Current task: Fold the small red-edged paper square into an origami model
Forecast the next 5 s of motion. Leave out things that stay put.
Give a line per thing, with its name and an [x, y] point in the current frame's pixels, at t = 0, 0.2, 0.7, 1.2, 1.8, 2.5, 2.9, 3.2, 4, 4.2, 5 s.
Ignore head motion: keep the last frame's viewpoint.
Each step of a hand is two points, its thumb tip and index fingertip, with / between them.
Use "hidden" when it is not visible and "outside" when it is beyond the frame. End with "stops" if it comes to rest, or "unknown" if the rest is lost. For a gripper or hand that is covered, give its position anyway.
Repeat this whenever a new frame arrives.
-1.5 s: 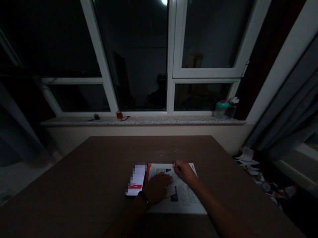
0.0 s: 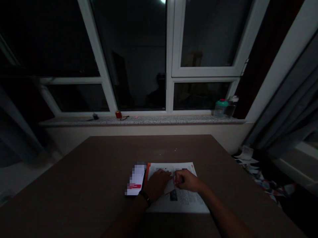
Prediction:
small red-edged paper square: [170, 184] [170, 183] [170, 183] [171, 183] [170, 185] [170, 184] [171, 181] [170, 182] [171, 180] [171, 180] [169, 176]
left hand: [167, 180]/[174, 179] [167, 181]/[174, 179] [168, 184]/[173, 178] [169, 184]/[174, 180] [169, 188]/[172, 184] [169, 187]/[172, 184] [165, 182]/[174, 175] [165, 180]/[174, 176] [169, 186]/[175, 179] [171, 189]/[175, 180] [161, 187]/[174, 184]
right hand: [177, 186]/[179, 183] [176, 178]/[178, 177] [176, 181]/[177, 180] [177, 183]/[180, 181] [177, 180]/[177, 180] [178, 170]/[178, 171] [176, 175]/[177, 175] [177, 179]/[177, 180] [179, 175]/[179, 173] [178, 173]/[178, 172] [179, 171]/[176, 171]

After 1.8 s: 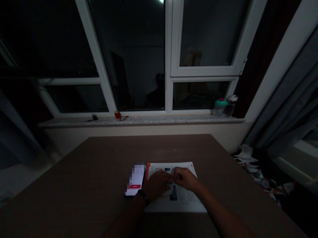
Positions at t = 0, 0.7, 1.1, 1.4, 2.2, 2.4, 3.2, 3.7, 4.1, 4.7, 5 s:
small red-edged paper square: [169, 185] [169, 184] [170, 181] [170, 182] [171, 181] [170, 180] [169, 176] stops
left hand: [169, 188]/[172, 184] [168, 187]/[172, 184] [165, 182]/[174, 175] [164, 180]/[174, 176] [169, 186]/[174, 180] [171, 189]/[175, 180] [160, 187]/[174, 184] [165, 186]/[174, 183] [166, 183]/[170, 184] [167, 185]/[168, 180] [165, 182]/[168, 180]
right hand: [177, 180]/[176, 180] [178, 170]/[178, 171] [176, 175]/[176, 175] [176, 179]/[177, 180] [178, 175]/[178, 173] [178, 173]/[178, 172] [178, 171]/[176, 171] [178, 171]/[175, 170] [177, 177]/[173, 174] [176, 182]/[173, 177] [176, 183]/[173, 176]

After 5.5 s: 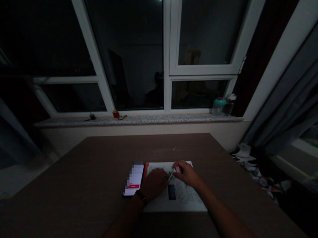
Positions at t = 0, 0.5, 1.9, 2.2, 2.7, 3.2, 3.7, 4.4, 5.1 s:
small red-edged paper square: [170, 176] [171, 179] [167, 170] stops
left hand: [168, 182]/[168, 179] [171, 187]/[175, 181] [171, 189]/[173, 183] [171, 192]/[173, 185] [172, 195]/[173, 187] [172, 197]/[174, 186] [173, 200]/[174, 182] [171, 199]/[174, 184] [171, 198]/[174, 180]

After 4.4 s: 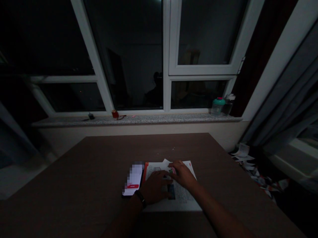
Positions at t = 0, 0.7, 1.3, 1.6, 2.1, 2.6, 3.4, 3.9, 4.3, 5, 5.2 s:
left hand: [170, 199]/[173, 184] [170, 197]/[173, 179] [169, 196]/[173, 177] [169, 190]/[171, 175] [168, 191]/[170, 174] [168, 190]/[171, 175] [167, 192]/[170, 175] [168, 192]/[170, 176] [168, 191]/[170, 176] [166, 192]/[172, 179] [167, 192]/[173, 179]
right hand: [172, 174]/[168, 167] [171, 173]/[168, 167] [173, 172]/[168, 171] [174, 169]/[170, 168] [172, 173]/[172, 172] [172, 179]/[175, 178] [172, 176]/[176, 176] [173, 176]/[176, 178] [174, 177]/[176, 179] [172, 173]/[172, 172] [172, 173]/[171, 172]

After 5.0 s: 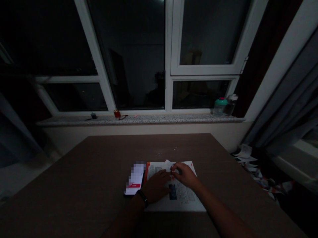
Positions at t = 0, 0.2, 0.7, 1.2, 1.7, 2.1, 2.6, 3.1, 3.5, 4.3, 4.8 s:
right hand: [174, 173]/[173, 172] [173, 173]/[173, 172] [175, 178]/[176, 178] [176, 171]/[176, 173] [177, 171]/[177, 171] [176, 173]/[177, 174] [176, 175]/[176, 178] [177, 170]/[177, 172] [177, 174]/[177, 175] [177, 171]/[177, 174] [178, 166]/[177, 169]

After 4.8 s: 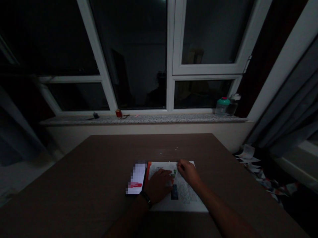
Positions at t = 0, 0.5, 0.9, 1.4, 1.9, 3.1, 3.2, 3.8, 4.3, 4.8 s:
left hand: [172, 189]/[175, 179] [172, 189]/[175, 178] [172, 190]/[174, 179] [170, 189]/[173, 177] [171, 186]/[174, 176] [168, 183]/[173, 173] [168, 183]/[173, 173] [167, 183]/[173, 173] [168, 182]/[173, 171] [167, 182]/[172, 170]
right hand: [179, 166]/[179, 168] [177, 175]/[177, 177] [179, 168]/[178, 171] [178, 167]/[178, 168] [178, 173]/[177, 175] [178, 173]/[178, 174] [177, 175]/[178, 176] [178, 181]/[176, 183] [176, 182]/[175, 184] [176, 184]/[176, 185]

